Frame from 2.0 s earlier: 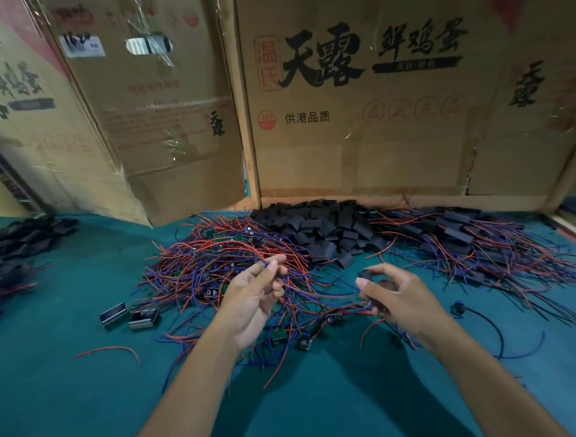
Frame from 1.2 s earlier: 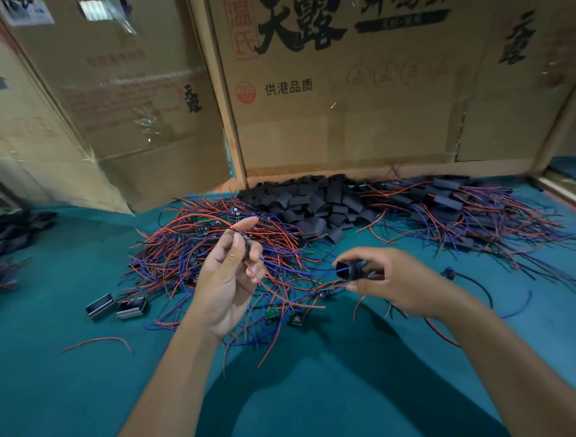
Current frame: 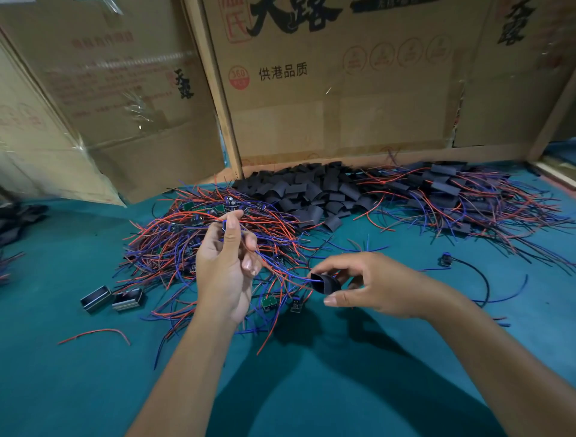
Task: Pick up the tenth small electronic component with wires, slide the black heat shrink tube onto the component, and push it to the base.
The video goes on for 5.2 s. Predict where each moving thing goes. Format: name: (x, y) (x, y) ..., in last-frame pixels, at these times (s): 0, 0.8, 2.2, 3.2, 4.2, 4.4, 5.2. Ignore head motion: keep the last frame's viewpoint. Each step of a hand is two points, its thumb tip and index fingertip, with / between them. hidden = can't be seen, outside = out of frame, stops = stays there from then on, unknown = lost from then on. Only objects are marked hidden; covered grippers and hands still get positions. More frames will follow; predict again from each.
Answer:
small circuit board with wires: (230, 226) (254, 237) (299, 254) (304, 261) hidden hidden hidden
black heat shrink tube: (325, 283) (321, 274) (325, 257) (321, 267) (316, 259) (308, 262) hidden
left hand: (232, 218)/(243, 212) (265, 226)/(273, 231) (294, 241)/(296, 254) (305, 249)/(300, 262) (303, 255)/(295, 262) (302, 261)/(290, 269) (282, 247)/(275, 260)
right hand: (324, 301)/(311, 276) (314, 291)/(313, 271) (318, 271)/(318, 247) (310, 279)/(307, 252) (311, 263)/(308, 252) (306, 266)/(304, 256) (370, 186)/(377, 186)

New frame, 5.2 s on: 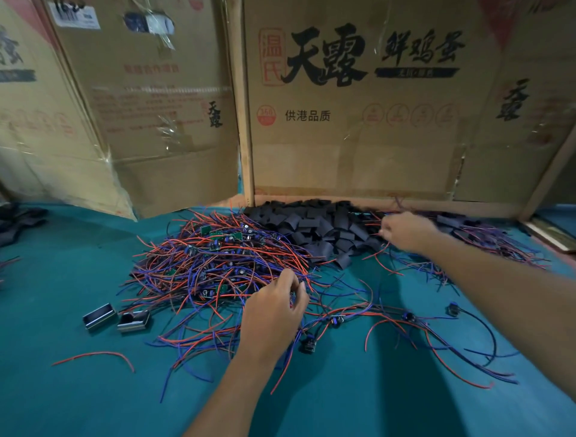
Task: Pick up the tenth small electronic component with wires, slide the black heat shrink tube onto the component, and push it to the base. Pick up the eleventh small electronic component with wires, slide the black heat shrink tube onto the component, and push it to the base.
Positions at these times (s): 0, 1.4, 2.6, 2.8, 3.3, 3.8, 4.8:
small circuit board with wires: hidden hidden (255, 195) (259, 226) (261, 252) stops
black heat shrink tube: hidden (361, 292) (366, 292) (356, 296) (361, 293) (370, 287) (330, 332)
left hand: (302, 282)/(294, 295) (349, 322)/(337, 302) (256, 194)/(257, 203) (264, 230)/(267, 240) (264, 253)/(277, 253) (264, 255)/(274, 256) (263, 252)/(272, 255)
right hand: (381, 230)/(387, 230) (347, 295)/(338, 298) (351, 291)/(350, 300) (343, 307)/(341, 297) (351, 303)/(344, 291) (359, 301)/(354, 280) (323, 349)/(315, 319)

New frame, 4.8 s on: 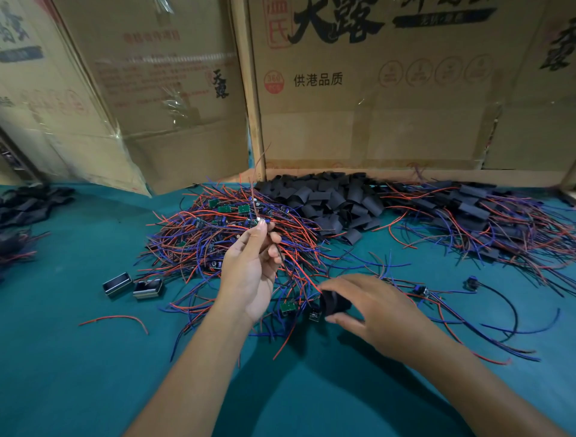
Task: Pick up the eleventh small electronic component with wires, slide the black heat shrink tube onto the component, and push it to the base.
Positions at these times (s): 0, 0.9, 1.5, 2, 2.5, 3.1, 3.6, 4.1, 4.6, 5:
small circuit board with wires: (262, 223) (293, 229) (337, 252) (345, 258) hidden hidden hidden hidden hidden hidden
black heat shrink tube: (334, 303) (336, 280) (363, 266) (362, 269) (357, 272) (347, 282) (412, 209) hidden hidden hidden
black heat shrink tube: hidden hidden hidden hidden hidden hidden hidden (352, 232) (337, 272) (334, 279)
left hand: (265, 222)/(275, 225) (299, 234)/(303, 234) (337, 257)/(341, 253) (341, 265)/(341, 257) (343, 273)/(336, 265) (342, 292)/(339, 279) (316, 256)/(311, 267) (291, 251)/(286, 258) (349, 288)/(348, 252) (348, 292)/(339, 263)
right hand: (326, 319)/(319, 289) (320, 293)/(328, 275) (347, 276)/(344, 253) (348, 281)/(344, 249) (345, 283)/(342, 256) (340, 296)/(329, 256) (414, 214)/(407, 201) (341, 242)/(361, 231) (332, 271)/(341, 268) (339, 291)/(328, 274)

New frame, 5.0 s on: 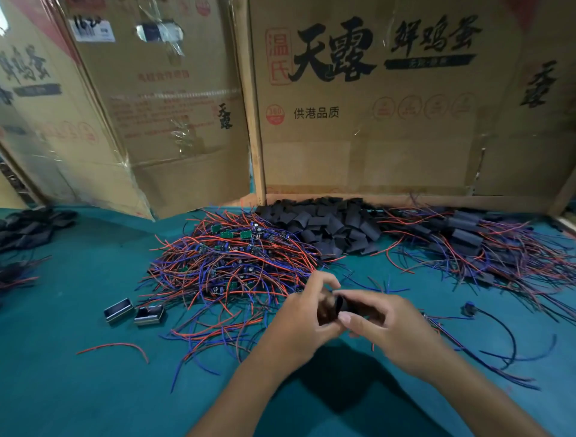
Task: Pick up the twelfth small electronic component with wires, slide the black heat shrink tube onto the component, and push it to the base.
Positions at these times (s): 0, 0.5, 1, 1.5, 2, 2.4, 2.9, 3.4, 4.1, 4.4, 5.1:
small circuit board with wires: hidden hidden hidden (244, 175) (281, 253) (294, 263) (300, 266) (298, 271) (272, 259) (274, 259) (270, 256)
black heat shrink tube: (335, 306) (372, 296) (371, 298) (378, 297) (381, 286) (384, 282) (393, 282) (399, 283) (397, 285) (385, 281) (361, 317)
left hand: (349, 319)/(340, 290) (332, 276)/(327, 256) (250, 235)/(241, 226) (236, 171)/(247, 162) (278, 252)/(287, 248) (300, 271)/(302, 251) (303, 271)/(309, 258) (302, 271)/(300, 266) (266, 252)/(275, 252) (273, 250)/(282, 243) (269, 249)/(279, 243)
right hand: (340, 318)/(329, 301) (363, 285)/(346, 295) (370, 279)/(347, 288) (379, 280)/(356, 290) (369, 286)/(364, 282) (374, 284)/(372, 281) (383, 281)/(381, 279) (386, 279)/(384, 278) (384, 282)/(382, 281) (377, 288)/(372, 276) (353, 330)/(345, 303)

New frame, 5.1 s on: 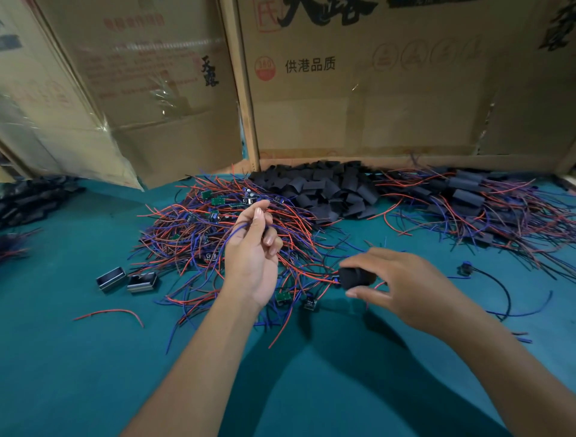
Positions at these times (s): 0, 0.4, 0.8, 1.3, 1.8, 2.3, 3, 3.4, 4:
small circuit board with wires: (261, 219) (259, 218) (253, 211) (255, 211) (256, 212) (291, 224) (338, 250) (346, 252) (346, 255)
black heat shrink tube: (355, 278) (350, 282) (358, 270) (349, 277) (344, 286) (336, 283) (361, 263) (356, 260) (354, 261)
left hand: (260, 212)/(269, 205) (257, 212)/(268, 206) (250, 209)/(262, 204) (256, 209)/(267, 205) (256, 208)/(267, 205) (288, 218)/(299, 216) (332, 236)/(343, 226) (343, 235)/(349, 220) (346, 237)/(359, 226)
right hand: (346, 290)/(338, 264) (339, 296)/(336, 274) (349, 282)/(349, 268) (342, 289)/(338, 275) (340, 298)/(330, 281) (326, 293)/(329, 278) (354, 271)/(371, 259) (335, 269)/(348, 253) (333, 267)/(345, 252)

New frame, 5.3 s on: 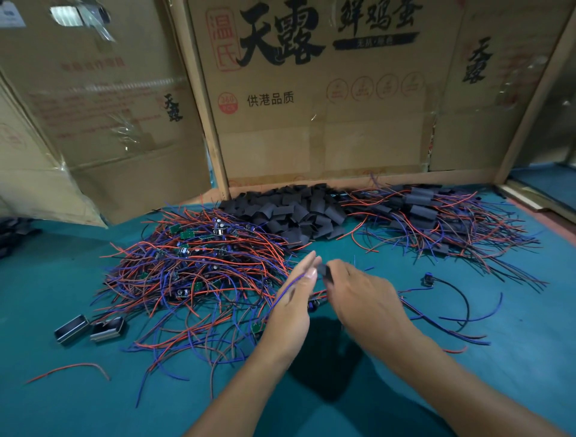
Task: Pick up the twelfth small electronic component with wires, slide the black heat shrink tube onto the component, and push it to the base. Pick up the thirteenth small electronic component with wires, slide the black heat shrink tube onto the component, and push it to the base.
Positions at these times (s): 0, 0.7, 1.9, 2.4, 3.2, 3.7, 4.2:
black heat shrink tube: (324, 271) (412, 171) hidden hidden hidden hidden hidden
small circuit board with wires: hidden hidden (168, 229) (168, 229) hidden hidden (171, 183)
black heat shrink tube: hidden hidden (312, 287) (315, 275) (323, 273) (324, 275) (324, 278)
left hand: (312, 275)/(321, 256) (326, 294)/(328, 286) (312, 287)/(309, 290) (288, 259)/(285, 268) (180, 229)/(179, 224) (182, 228)/(183, 208) (165, 185)/(166, 180)
right hand: (331, 294)/(339, 287) (409, 176)/(427, 166) (318, 291)/(318, 294) (319, 270)/(305, 270) (323, 269)/(313, 267) (320, 271)/(313, 273) (320, 270)/(311, 274)

